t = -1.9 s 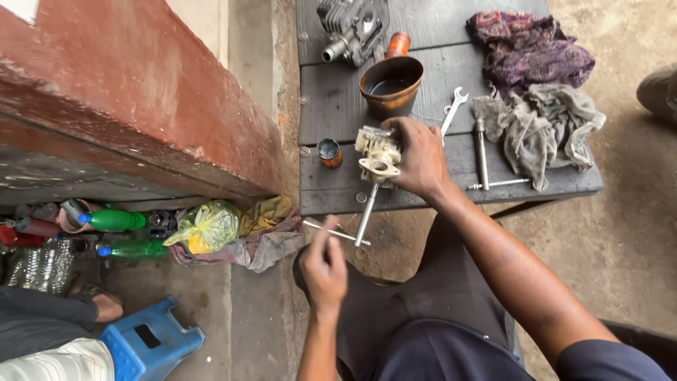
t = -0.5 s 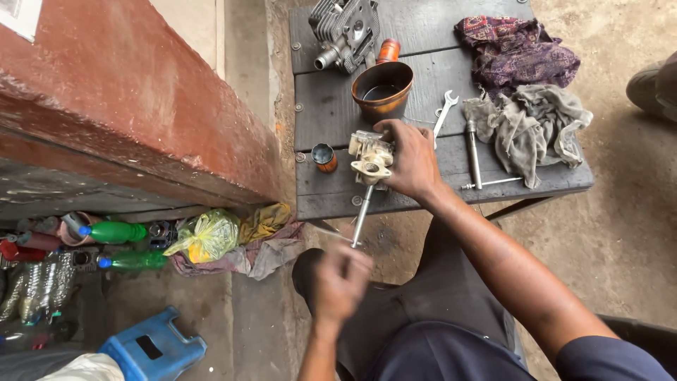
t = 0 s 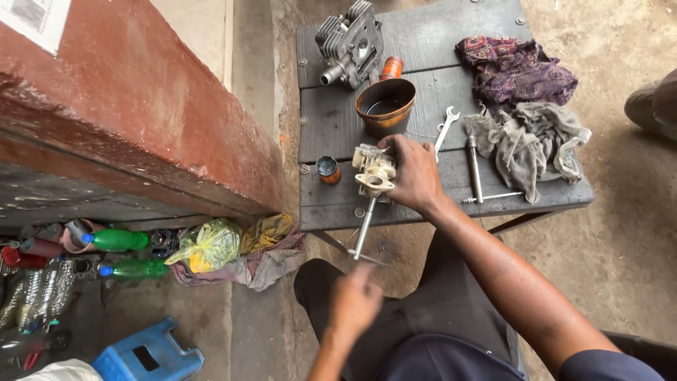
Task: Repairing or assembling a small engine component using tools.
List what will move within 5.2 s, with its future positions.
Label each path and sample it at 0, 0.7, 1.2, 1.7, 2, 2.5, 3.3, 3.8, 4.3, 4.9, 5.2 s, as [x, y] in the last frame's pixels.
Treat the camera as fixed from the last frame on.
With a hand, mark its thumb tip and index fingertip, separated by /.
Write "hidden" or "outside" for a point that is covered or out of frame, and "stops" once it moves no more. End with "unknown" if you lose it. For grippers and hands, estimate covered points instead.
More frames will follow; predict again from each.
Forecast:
left hand: [368, 275]/[367, 250] [354, 266]/[350, 261] [404, 292]/[399, 259] [332, 255]/[319, 228] [386, 290]/[385, 263] [344, 255]/[326, 227] [387, 289]/[387, 268] [353, 267]/[358, 265] [347, 256]/[332, 227] [358, 264]/[358, 248] [370, 272]/[370, 249]
right hand: [369, 183]/[385, 146] [368, 183]/[384, 145] [366, 184]/[382, 148] [370, 187]/[385, 148] [369, 188]/[385, 150] [369, 181]/[383, 145] [368, 186]/[380, 136] [370, 188]/[380, 145] [374, 182]/[385, 129] [366, 187]/[380, 141] [368, 183]/[380, 142]

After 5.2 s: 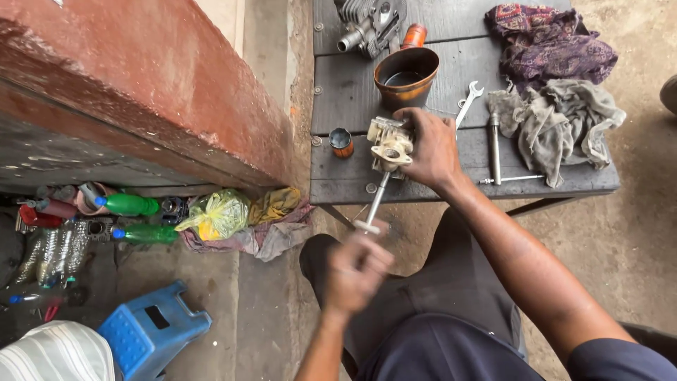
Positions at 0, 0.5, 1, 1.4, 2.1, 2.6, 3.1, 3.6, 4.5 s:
left hand: [380, 251]/[381, 228] [351, 234]/[342, 207] [385, 251]/[390, 230] [379, 258]/[384, 253] [392, 263]/[395, 247] [341, 233]/[346, 216] [382, 259]/[386, 240] [345, 240]/[348, 219] [377, 258]/[389, 244]
right hand: [383, 161]/[399, 118] [382, 161]/[400, 117] [379, 157]/[403, 107] [377, 168]/[399, 112] [378, 166]/[395, 115] [376, 172]/[395, 123] [381, 162]/[397, 115] [381, 168]/[397, 118] [382, 163]/[398, 105]

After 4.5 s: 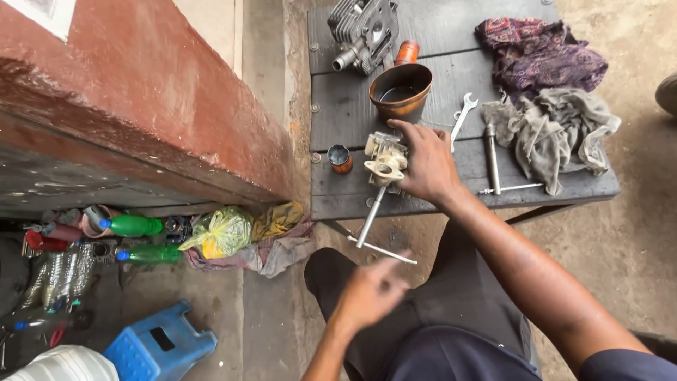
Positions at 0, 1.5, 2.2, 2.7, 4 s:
left hand: [378, 270]/[389, 256] [397, 287]/[397, 251] [387, 279]/[390, 266] [338, 241]/[342, 226] [357, 257]/[362, 243]

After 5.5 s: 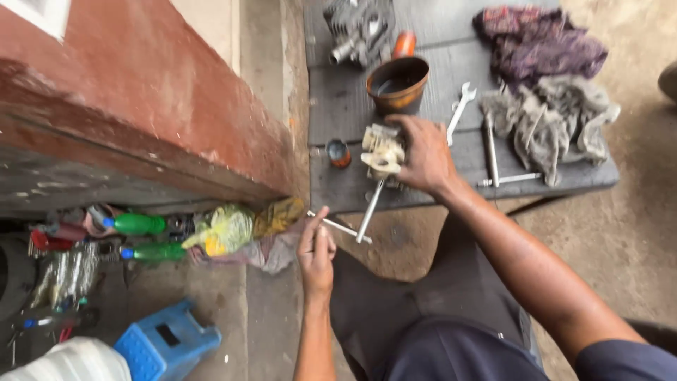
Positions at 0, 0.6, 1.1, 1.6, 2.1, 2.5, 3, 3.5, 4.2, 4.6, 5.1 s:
left hand: [337, 239]/[336, 215] [404, 285]/[408, 249] [344, 245]/[345, 224] [393, 270]/[393, 249] [371, 255]/[375, 250] [350, 243]/[357, 244] [376, 254]/[376, 245] [380, 259]/[380, 251] [393, 263]/[394, 264] [380, 251]/[379, 225] [352, 242]/[345, 223]

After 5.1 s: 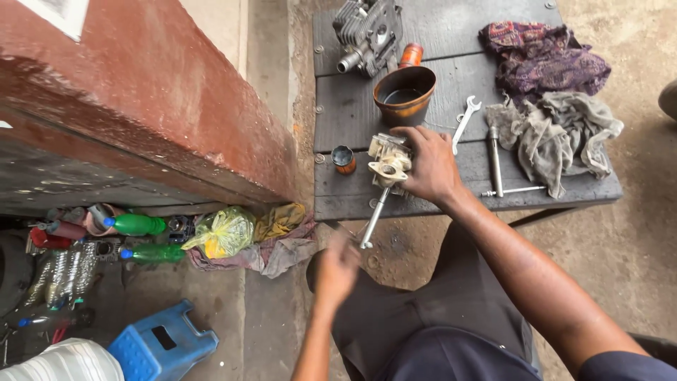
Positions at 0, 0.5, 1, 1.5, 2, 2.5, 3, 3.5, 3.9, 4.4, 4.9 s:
left hand: [353, 250]/[347, 230] [404, 285]/[410, 260] [345, 242]/[343, 220] [365, 256]/[359, 255] [390, 277]/[395, 272] [338, 240]/[330, 217] [386, 273]/[390, 248] [369, 260]/[369, 237] [354, 255]/[354, 234] [370, 267]/[373, 264] [391, 272]/[389, 255]

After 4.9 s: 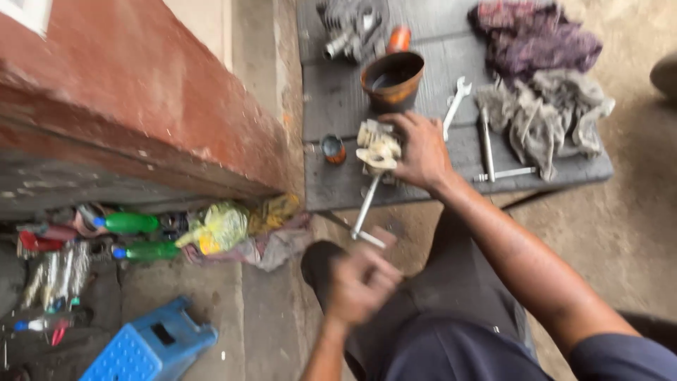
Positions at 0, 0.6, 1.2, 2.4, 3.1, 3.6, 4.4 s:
engine cylinder head with cream intake flange: [379, 147] [382, 151] [383, 153] [383, 161] [386, 155] stops
silver T-handle socket wrench: [365, 206] [369, 209] [369, 212] [375, 229] [377, 216] stops
left hand: [390, 265]/[388, 248] [372, 257]/[374, 246] [338, 236]/[334, 215] [360, 225]/[384, 237] [381, 219]/[388, 228] [380, 218]/[388, 228] [365, 216]/[381, 215]
right hand: [374, 170]/[384, 124] [373, 166]/[383, 123] [372, 170]/[383, 129] [377, 183]/[388, 127] [387, 180]/[401, 127] [388, 184]/[388, 117] [397, 179]/[392, 112]

